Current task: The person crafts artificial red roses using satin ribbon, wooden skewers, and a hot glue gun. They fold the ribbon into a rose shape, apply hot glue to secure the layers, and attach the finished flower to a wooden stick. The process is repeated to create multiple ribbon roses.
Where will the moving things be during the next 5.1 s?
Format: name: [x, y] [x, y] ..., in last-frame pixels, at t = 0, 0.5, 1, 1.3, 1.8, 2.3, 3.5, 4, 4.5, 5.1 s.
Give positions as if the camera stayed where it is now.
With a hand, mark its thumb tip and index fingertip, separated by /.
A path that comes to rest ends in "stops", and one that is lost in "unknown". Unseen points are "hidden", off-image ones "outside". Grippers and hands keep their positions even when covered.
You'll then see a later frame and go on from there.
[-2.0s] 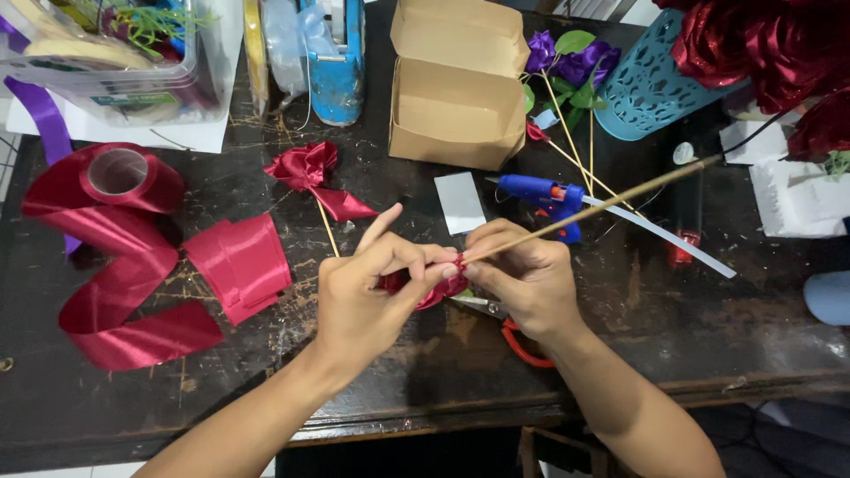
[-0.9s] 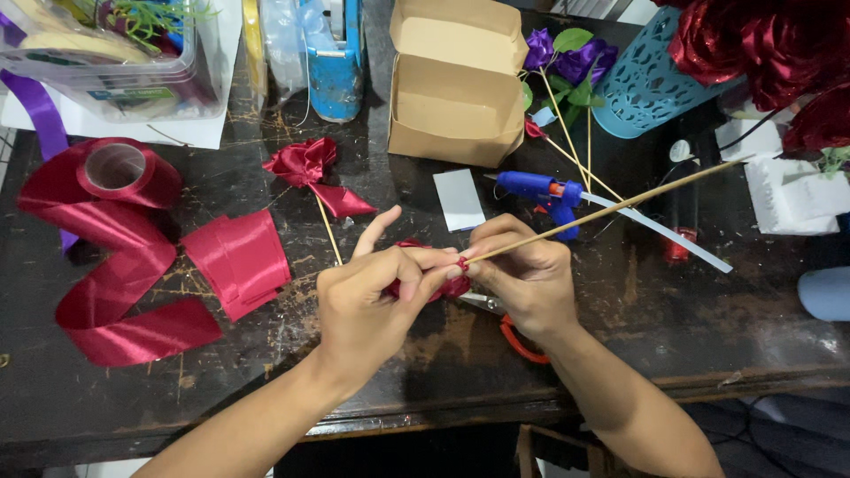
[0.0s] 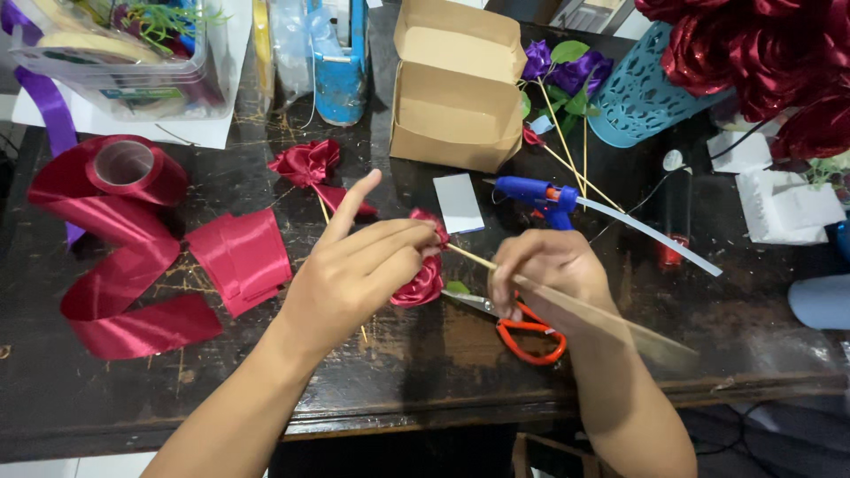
red ribbon rose on wooden skewer: [430, 231] [502, 291] [479, 300] [469, 296] [481, 147] [468, 145] [549, 157] [379, 59] [222, 187] [373, 220]
red ribbon petal ring: [416, 281] [416, 281] [416, 281] [416, 281] [416, 281] [406, 259] [475, 302] [443, 238] [230, 196] [391, 236]
left hand: [427, 249]/[410, 266] [409, 287]/[448, 210] [392, 310]/[478, 265] [405, 289]/[474, 258] [406, 242]/[400, 241] [393, 246]/[379, 253] [470, 319]/[487, 277] [451, 267]/[443, 211] [269, 165]/[272, 165] [407, 214]/[387, 192]
right hand: [535, 284]/[501, 283] [466, 272]/[477, 242] [442, 275]/[457, 244] [461, 258]/[465, 240] [487, 231]/[480, 229] [484, 228]/[478, 226] [482, 243]/[477, 251] [432, 278]/[425, 294] [436, 285]/[426, 288] [516, 235]/[503, 203]

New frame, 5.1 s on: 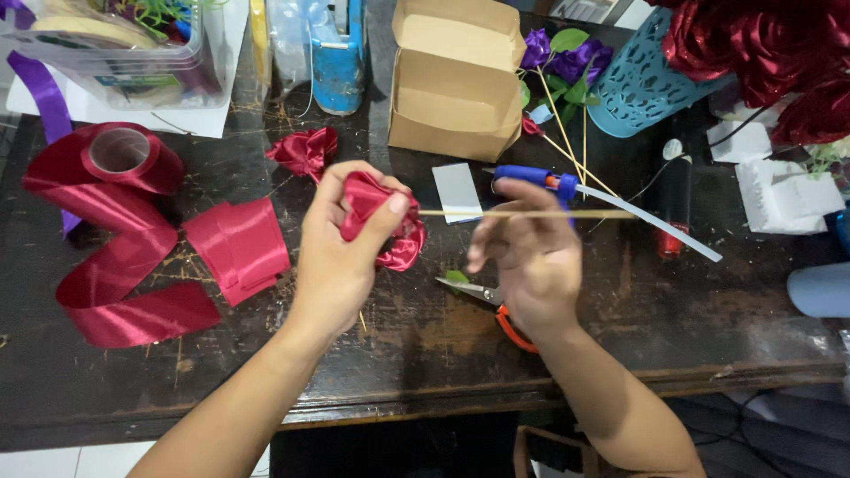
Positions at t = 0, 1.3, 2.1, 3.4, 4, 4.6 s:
red ribbon rose on wooden skewer: [369, 206] [441, 278] [395, 256] [420, 274] [425, 270] [431, 265]
red ribbon petal ring: [386, 215] [452, 273] [394, 240] [415, 258] [420, 254] [423, 251]
blue hot glue gun: [539, 182] [539, 182] [539, 182] [517, 256] stops
left hand: [403, 199]/[384, 178] [479, 295]/[483, 254] [398, 207]/[400, 187] [422, 220]/[420, 217] [422, 221]/[418, 214] [422, 223]/[418, 224]
right hand: [513, 220]/[500, 188] [537, 222]/[509, 240] [556, 231]/[604, 230] [487, 269]/[515, 266] [492, 259]/[516, 266] [492, 270]/[516, 266]

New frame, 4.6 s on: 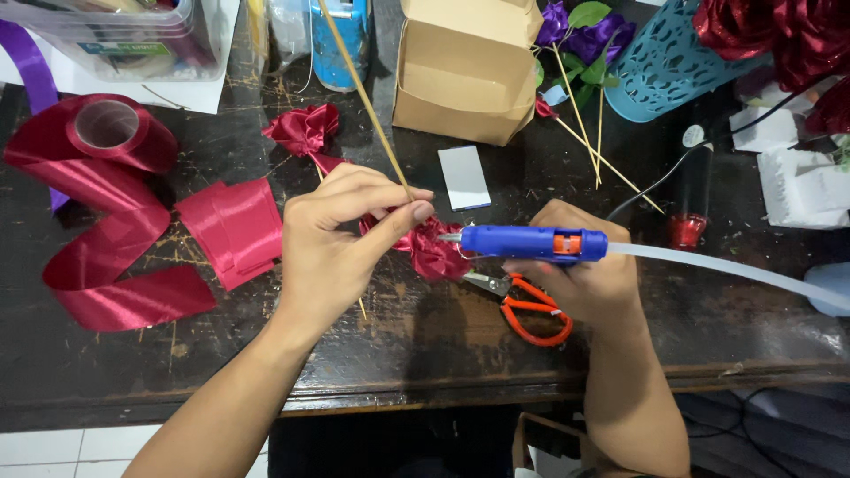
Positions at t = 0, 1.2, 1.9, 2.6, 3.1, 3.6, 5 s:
red ribbon rose on wooden skewer: [438, 254] [444, 248] [447, 248] [447, 243] [442, 259] [433, 264] [440, 228]
red ribbon petal ring: [430, 239] [432, 230] [438, 231] [438, 226] [434, 241] [425, 246] [452, 228]
blue hot glue gun: [534, 243] [541, 243] [546, 238] [548, 242] [608, 172] [554, 172] [555, 173]
left hand: [429, 209]/[425, 209] [424, 207]/[424, 203] [423, 208]/[428, 202] [423, 211]/[424, 201] [416, 207]/[417, 198] [421, 207]/[424, 211] [431, 212]/[460, 178]
right hand: [503, 261]/[527, 256] [519, 265]/[526, 256] [510, 257]/[541, 255] [520, 257]/[547, 257] [581, 188]/[582, 179] [553, 214]/[585, 178] [553, 228]/[541, 223]

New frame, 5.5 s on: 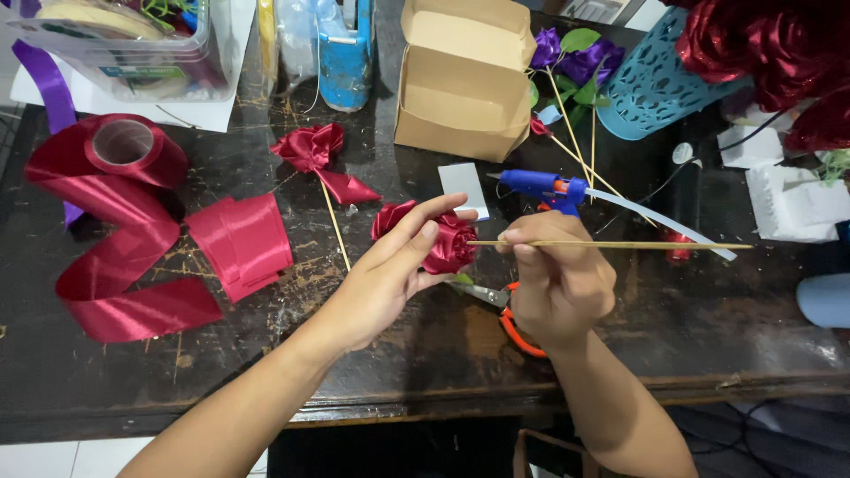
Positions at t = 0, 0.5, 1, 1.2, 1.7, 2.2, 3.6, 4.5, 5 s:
red ribbon rose on wooden skewer: [445, 243] [463, 247] [467, 257] [467, 254] [460, 235] [461, 245] [463, 247] [460, 249] [455, 241]
left hand: [433, 225]/[467, 199] [460, 263]/[464, 208] [466, 275]/[475, 239] [467, 269]/[476, 240] [449, 249]/[453, 213] [456, 254]/[465, 209] [453, 256]/[460, 222] [440, 247]/[460, 203] [455, 252]/[450, 235]
right hand: [528, 243]/[514, 236] [520, 239]/[513, 242] [513, 231]/[503, 236] [511, 244]/[504, 239] [475, 231]/[481, 210] [472, 235]/[478, 216] [478, 231]/[478, 228] [469, 232]/[468, 231] [467, 238]/[469, 231]

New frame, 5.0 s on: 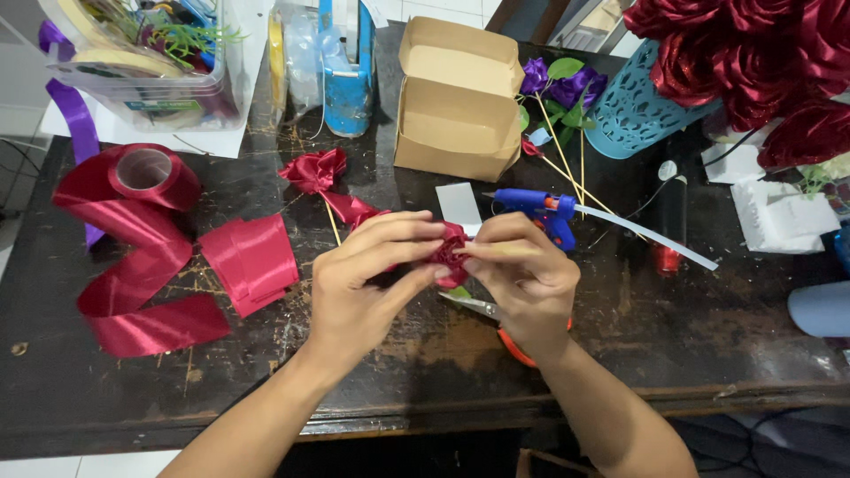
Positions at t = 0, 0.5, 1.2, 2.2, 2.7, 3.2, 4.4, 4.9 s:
red ribbon rose on wooden skewer: [450, 256] [448, 271] [437, 285] [438, 287] [432, 279] stops
left hand: [451, 266]/[445, 250] [444, 273]/[448, 266] [425, 287]/[434, 285] [436, 290]/[438, 284] [422, 282]/[432, 276] [424, 294]/[422, 267] [430, 292]/[425, 259] [424, 281]/[405, 286]
right hand: [462, 253]/[463, 246] [461, 267]/[459, 248] [442, 288]/[437, 271] [436, 286]/[439, 278] [439, 279]/[436, 272] [436, 280]/[437, 272] [435, 275]/[429, 268] [436, 283]/[433, 277]

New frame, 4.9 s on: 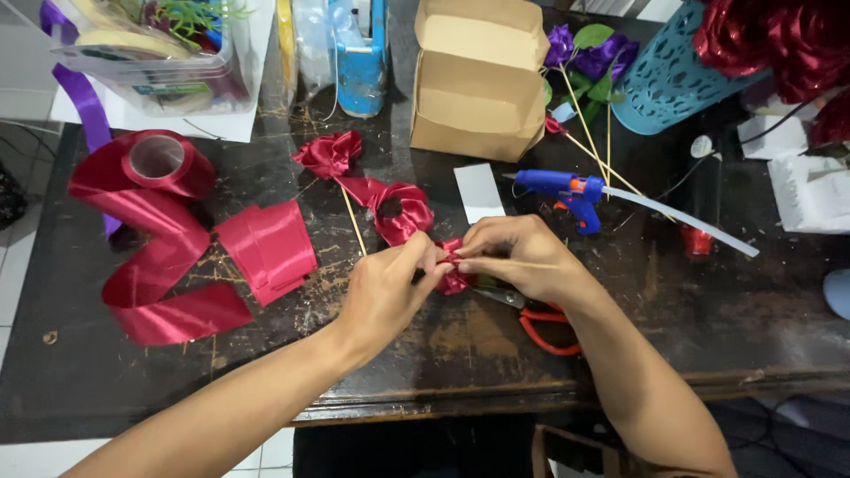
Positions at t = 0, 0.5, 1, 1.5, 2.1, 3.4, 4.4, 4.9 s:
red ribbon rose on wooden skewer: [450, 268] [457, 259] [473, 235] [463, 238] [464, 254] stops
left hand: [446, 267]/[427, 273] [455, 254]/[413, 285] [474, 221]/[448, 236] [459, 229]/[423, 252] [463, 241]/[418, 271] stops
right hand: [458, 269]/[455, 264] [459, 252]/[460, 250] [479, 227]/[483, 224] [468, 236]/[472, 234] [470, 248]/[475, 247] stops

